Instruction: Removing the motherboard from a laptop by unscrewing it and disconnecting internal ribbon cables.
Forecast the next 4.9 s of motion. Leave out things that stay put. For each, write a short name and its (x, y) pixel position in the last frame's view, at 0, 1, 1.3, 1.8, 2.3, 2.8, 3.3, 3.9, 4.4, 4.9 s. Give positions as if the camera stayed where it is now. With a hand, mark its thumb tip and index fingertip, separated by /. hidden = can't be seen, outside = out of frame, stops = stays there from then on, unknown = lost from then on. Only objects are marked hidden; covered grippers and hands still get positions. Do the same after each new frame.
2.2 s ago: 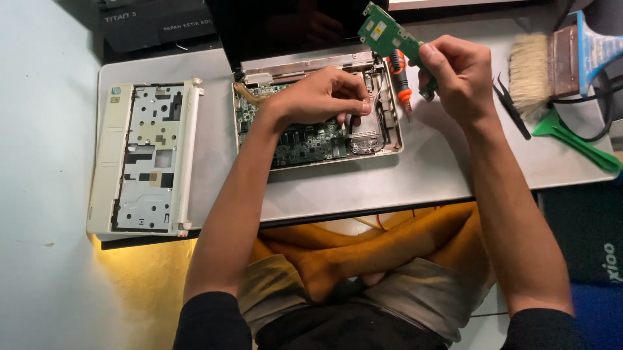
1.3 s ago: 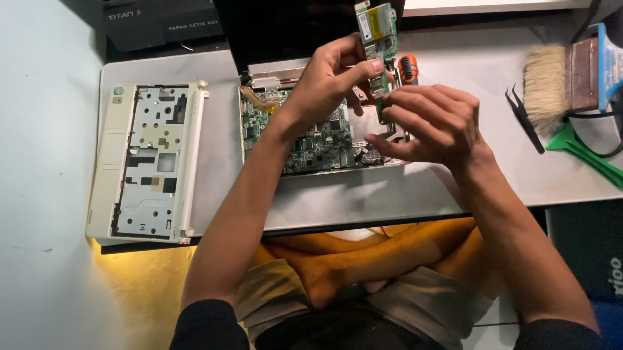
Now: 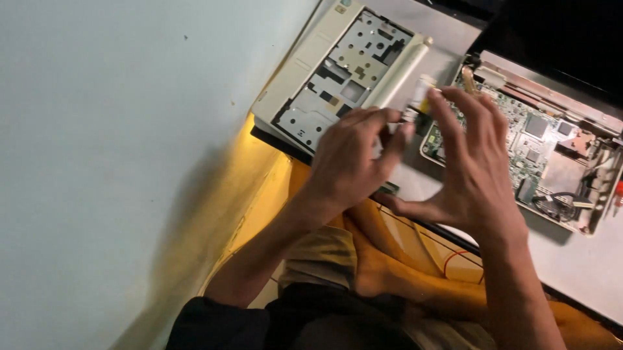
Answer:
small green daughterboard: (409, 122) (313, 95) stops
orange and black screwdriver: (619, 192) (619, 192) (619, 192) outside outside outside outside (622, 146) stops
display cable with yellow tape: (469, 84) (469, 84) (469, 84) (469, 84) (508, 116) hidden hidden hidden hidden hidden
left hand: (412, 135)/(408, 128) (438, 175)/(440, 158) (507, 149)/(506, 98) (516, 152)/(514, 101) (519, 114)/(519, 105) (524, 112)/(521, 107) (515, 95)/(510, 111) (505, 98)/(521, 104) (495, 102)/(526, 103) (522, 106)/(522, 106)
right hand: (385, 202)/(433, 96) (542, 112)/(590, 91) outside outside outside (605, 143)/(615, 136) (594, 144)/(611, 138) (594, 143)/(612, 135) stops

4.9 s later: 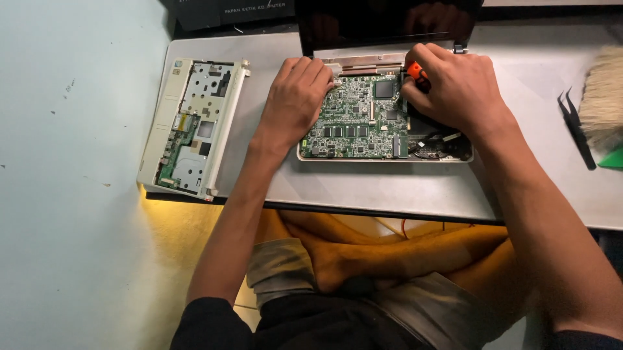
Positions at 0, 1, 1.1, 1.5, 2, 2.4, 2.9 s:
orange and black screwdriver: (417, 74) (468, 54) (466, 44) (459, 40) (455, 43) (447, 46) (436, 46)
display cable with yellow tape: hidden (322, 80) (325, 85) (293, 34) (287, 33) (323, 62) (323, 62)
left hand: (331, 81)/(328, 82) (298, 87)/(303, 62) (317, 94)/(314, 72) (292, 54)/(292, 61) (297, 61)/(297, 46) (404, 73)/(420, 58) (399, 79)/(405, 66)
right hand: (408, 79)/(418, 66) (464, 18)/(473, 8) (483, 5)/(493, 7) (481, 3)/(480, 13) (473, 12)/(477, 17) (459, 22)/(463, 20) (417, 41)/(447, 29)

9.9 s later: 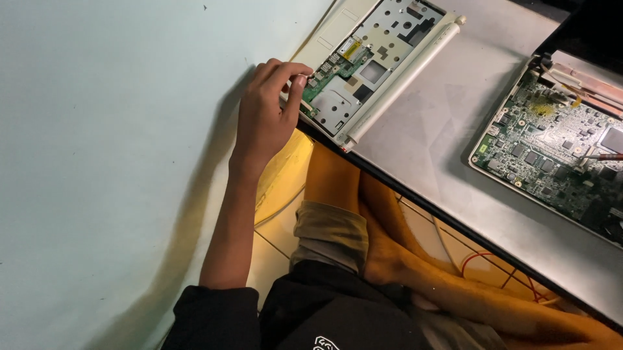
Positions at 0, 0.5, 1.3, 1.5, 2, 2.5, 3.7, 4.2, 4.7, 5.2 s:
left hand: (303, 79)/(313, 78) outside outside outside (561, 184)/(587, 153) (565, 203)/(581, 139) (546, 159)/(556, 125) (552, 161)/(570, 135) (556, 206)/(593, 190) (561, 190)/(558, 180)

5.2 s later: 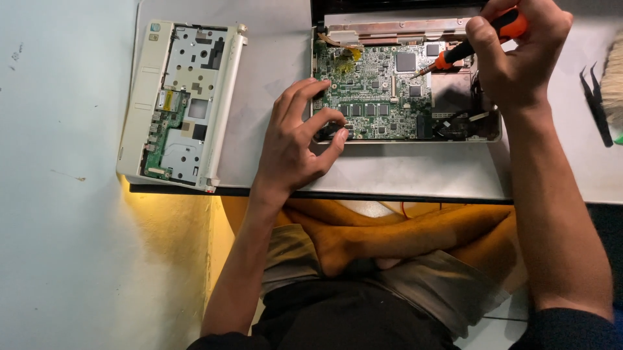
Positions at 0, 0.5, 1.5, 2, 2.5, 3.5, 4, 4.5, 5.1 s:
orange and black screwdriver: (460, 52) (461, 51) (472, 48) (462, 58) (463, 46) (513, 5) outside (482, 18) (468, 34)
green laptop motherboard: (374, 93) (374, 93) (374, 93) (374, 93) (379, 81) (409, 39) (424, 24) outside (403, 0)
display cable with yellow tape: (343, 51) (343, 51) (343, 51) (339, 10) (338, 10) hidden hidden hidden hidden
left hand: (343, 131)/(338, 125) (349, 135)/(337, 93) (339, 78)/(330, 48) (330, 20)/(328, 17) (324, 24)/(326, 18) (334, 64)/(364, 37) (354, 78)/(373, 24) (339, 34)/(347, 31) (351, 41)/(354, 55)
right hand: (474, 19)/(483, 22) (477, 21)/(485, 19) (456, 53)/(454, 32) (433, 66)/(442, 44) (445, 54)/(435, 34) (492, 7)/outside outside (444, 23)/outside (433, 35)/(457, 26)

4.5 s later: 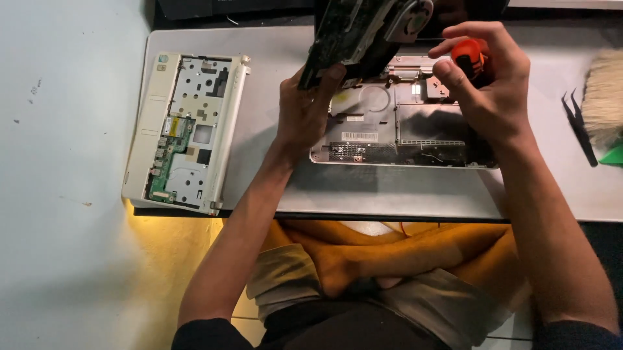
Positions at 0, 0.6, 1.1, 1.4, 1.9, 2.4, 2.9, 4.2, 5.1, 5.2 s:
orange and black screwdriver: (470, 56) (458, 69) (456, 70) (457, 68) (461, 68) (445, 81) (462, 94) (439, 112) stops
green laptop motherboard: (365, 29) (397, 41) (399, 42) (404, 45) (407, 48) (388, 49) (377, 50) (372, 74) stops
left hand: (340, 70)/(347, 66) (352, 77)/(354, 88) (356, 83)/(334, 106) (357, 88)/(345, 108) (359, 92)/(353, 104) (339, 70)/(321, 99) (327, 62)/(333, 66) (336, 71)/(346, 73) stops
right hand: (436, 60)/(452, 36) (426, 70)/(448, 61) (419, 77)/(449, 63) (423, 70)/(453, 62) (430, 63)/(457, 66) (428, 71)/(440, 86) (428, 78)/(436, 53) (406, 103)/(401, 84) (403, 107)/(402, 90) (402, 108)/(402, 89)

